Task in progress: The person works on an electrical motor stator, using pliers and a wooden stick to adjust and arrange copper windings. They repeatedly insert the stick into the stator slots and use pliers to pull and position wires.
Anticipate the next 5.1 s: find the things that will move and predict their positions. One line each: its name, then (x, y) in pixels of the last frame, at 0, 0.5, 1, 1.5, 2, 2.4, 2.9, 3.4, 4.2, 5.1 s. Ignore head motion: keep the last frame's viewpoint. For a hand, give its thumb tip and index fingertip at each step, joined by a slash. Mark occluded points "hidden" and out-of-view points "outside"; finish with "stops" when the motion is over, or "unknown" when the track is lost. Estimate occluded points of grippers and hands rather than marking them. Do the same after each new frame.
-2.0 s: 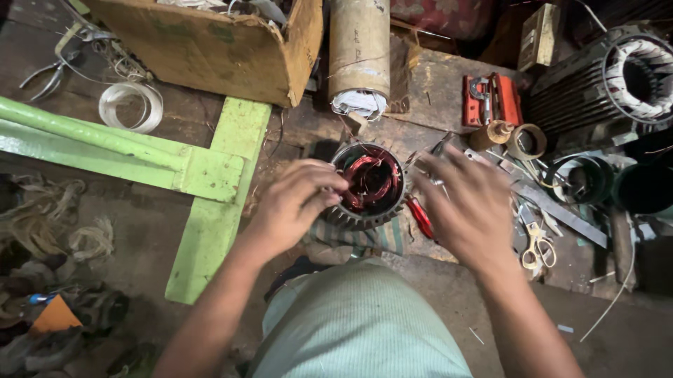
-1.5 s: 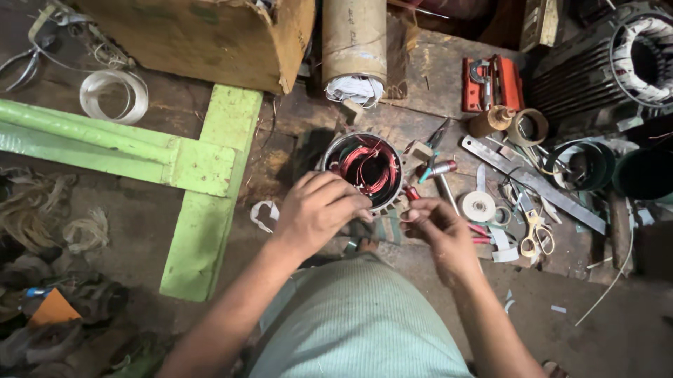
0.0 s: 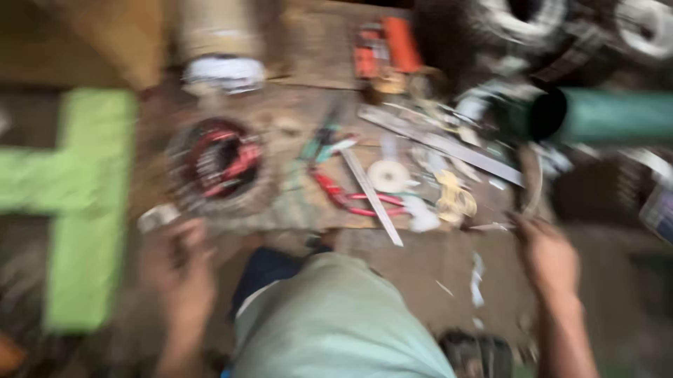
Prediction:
brass-handled scissors: (450, 194) (450, 194) (450, 194) (450, 194) (450, 194) (442, 187) (394, 236) (388, 215) (363, 149) (363, 149)
long white insulation sleeve: (536, 189) (285, 240) (207, 181) (318, 254) (342, 97) (397, 105) (415, 142) (403, 115) hidden hidden
short white sleeve piece: hidden hidden hidden hidden hidden hidden hidden hidden (395, 210) (297, 232)
left hand: (198, 238)/(194, 228) (215, 227)/(216, 215) (235, 233)/(238, 215) (250, 244)/(251, 228) (322, 150)/(324, 151) (372, 144)/(369, 143) (365, 193)/(360, 186) (365, 224)/(364, 216) (200, 196)/(203, 182) (217, 284)/(230, 265)
right hand: (519, 230)/(511, 214) (350, 228)/(347, 216) (263, 203)/(259, 190) (273, 244)/(272, 225) (460, 196)/(470, 185) (438, 205)/(452, 196) (393, 260)/(398, 265) (397, 235)/(393, 234) (392, 218)/(379, 217) (272, 254)/(279, 237)

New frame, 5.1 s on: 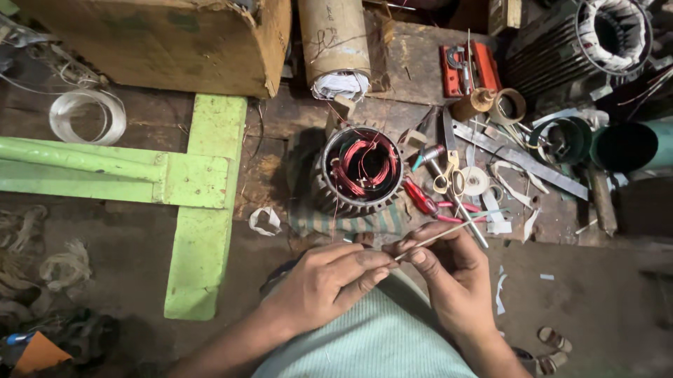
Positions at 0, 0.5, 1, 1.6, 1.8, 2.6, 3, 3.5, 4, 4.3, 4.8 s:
long white insulation sleeve: (506, 133) (506, 133) (506, 133) (506, 133) (506, 133) (506, 133) (506, 133) (506, 133) (506, 133) (513, 142) (490, 136)
short white sleeve piece: (442, 234) (450, 253) (441, 276) (413, 234) (416, 229) (352, 243) (335, 181) (320, 164) (297, 167) stops
left hand: (384, 277)/(388, 261) (383, 288)/(385, 272) (399, 297)/(386, 262) (375, 241)/(390, 213) (370, 240)/(391, 217) (363, 288)/(374, 279) (335, 193)/(341, 188) (302, 167)/(300, 169) (295, 224)/(293, 214) (302, 255)/(296, 249) (292, 281)/(286, 280)
right hand: (417, 253)/(420, 238) (418, 268)/(424, 256) (402, 283)/(411, 274) (392, 240)/(398, 239) (394, 240)/(400, 238) (380, 330)/(397, 330) (374, 328)/(397, 335) (407, 317)/(421, 301) (466, 216)/(467, 204) (480, 177)/(482, 158) (465, 185)/(457, 167)

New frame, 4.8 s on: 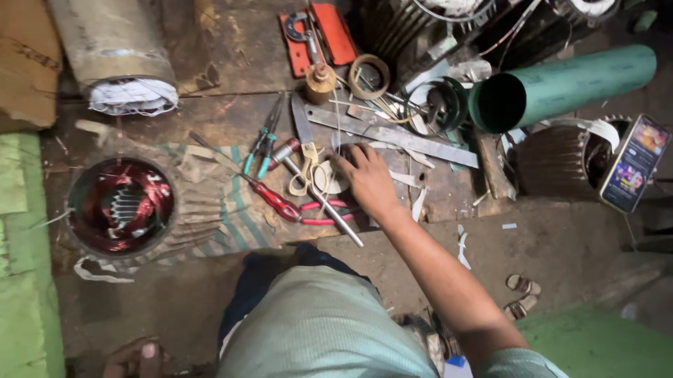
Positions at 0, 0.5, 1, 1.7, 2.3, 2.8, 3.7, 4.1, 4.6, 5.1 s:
brass-handled scissors: (309, 153) (309, 153) (309, 153) (309, 153) (309, 152) (314, 158) (332, 213) (317, 180) (304, 153) (304, 153)
long white insulation sleeve: (338, 121) (342, 128) (284, 253) (192, 218) (251, 107) (323, 132) (325, 144) (359, 127) stops
short white sleeve piece: hidden hidden hidden hidden hidden hidden hidden hidden (359, 208) (422, 237)
left hand: (156, 321)/(158, 319) (174, 318)/(170, 314) (199, 270)/(158, 242) (217, 251)/(212, 229) (172, 225)/(165, 219) (299, 173)/(294, 167) (303, 191)/(298, 178) (335, 232)/(331, 222) (231, 226)/(239, 197) (264, 272)/(259, 264)
right hand: (350, 172)/(335, 154) (343, 184)/(334, 167) (326, 250)/(318, 238) (249, 225)/(248, 220) (293, 173)/(308, 163) (290, 185)/(320, 174) (336, 240)/(345, 247) (332, 204)/(321, 195) (355, 216)/(344, 220) (385, 249)/(379, 231)

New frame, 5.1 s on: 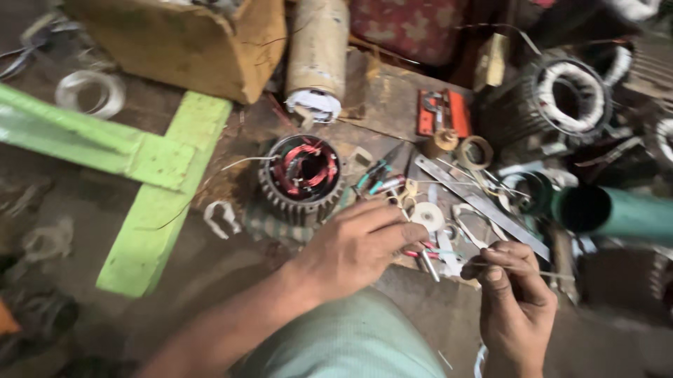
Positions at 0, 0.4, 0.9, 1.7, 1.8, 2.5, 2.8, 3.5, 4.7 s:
short white sleeve piece: (526, 271) (498, 286) (487, 303) (458, 327) (457, 317) (433, 259) (438, 263) (416, 248) (343, 182)
left hand: (410, 243)/(412, 235) (397, 275)/(388, 265) (380, 274)/(367, 262) (381, 273)/(377, 258) (379, 274)/(386, 253) (371, 238)/(379, 231) (374, 243)/(381, 238) (368, 243)/(387, 229) (335, 195)/(347, 184)
right hand: (487, 273)/(486, 258) (460, 286)/(472, 272) (445, 291)/(456, 284) (418, 286)/(429, 285) (412, 281)/(422, 278) (404, 258)/(406, 254) (397, 251)/(408, 253) (388, 251)/(400, 253) (384, 356)/(403, 362)

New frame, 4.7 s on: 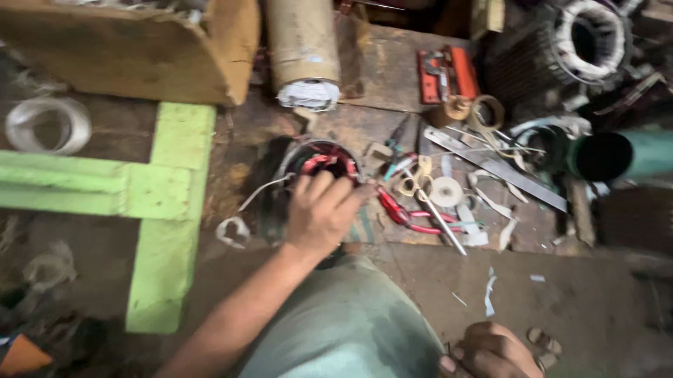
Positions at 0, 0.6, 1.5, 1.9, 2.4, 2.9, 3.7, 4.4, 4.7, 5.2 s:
brass-handled scissors: (423, 168) (423, 168) (423, 168) (420, 166) (429, 201) (434, 230) (423, 176) stops
short white sleeve piece: hidden hidden (447, 190) (379, 225) (419, 196) (423, 199) (405, 249) (434, 268) (405, 281) (371, 305)
left hand: (358, 200)/(369, 187) (343, 255)/(345, 232) (397, 269)/(392, 240) (380, 232)/(374, 223) (416, 206)/(411, 196) (428, 202)/(423, 193) (403, 256)/(399, 252) (333, 271)/(340, 260) (335, 282)/(343, 272) (350, 300)/(344, 253)
right hand: (436, 351)/(457, 356) (440, 243)/(445, 230) (448, 172)/(448, 170) (408, 204)/(402, 183) (430, 207)/(421, 215) (435, 267)/(430, 266) (418, 257)/(408, 235) (423, 276)/(421, 264) (396, 286)/(405, 273) (357, 299)/(367, 298)

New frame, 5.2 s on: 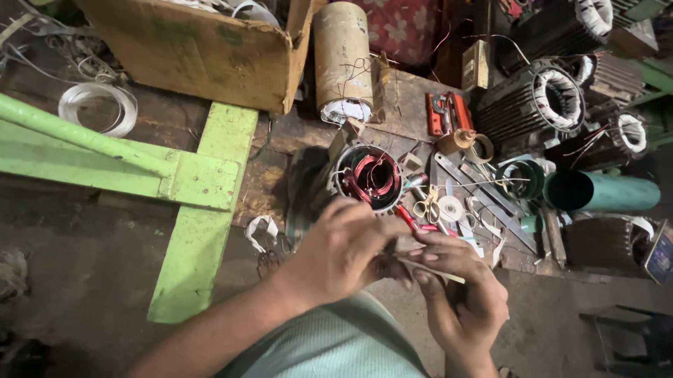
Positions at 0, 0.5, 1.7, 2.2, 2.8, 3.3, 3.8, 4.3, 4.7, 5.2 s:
short white sleeve piece: (338, 175) (338, 175) (338, 175) (338, 175) (338, 175) (331, 176) (327, 181) (334, 197) stops
short white sleeve piece: (433, 270) (352, 217) hidden hidden hidden hidden hidden hidden hidden hidden
thin scraping blade: (475, 238) (475, 238) (475, 238) hidden hidden hidden (495, 220) (427, 242) (446, 243) (420, 254)
left hand: (406, 273)/(406, 228) (377, 275)/(394, 258) (295, 237)/(271, 217) (320, 268)/(306, 254) (395, 249)/(395, 234) (321, 189)/(312, 181) (315, 201)/(299, 185) (300, 255)/(307, 243) (285, 260)/(288, 248) (293, 256)/(296, 247)
right hand: (418, 268)/(432, 262) (353, 250)/(359, 224) (415, 232)/(419, 228) (453, 213)/(460, 208) (441, 209)/(448, 202) (440, 223)/(453, 209) (489, 231)/(492, 226) (421, 257)/(420, 255) (464, 261)/(454, 232) (440, 282)/(437, 272)

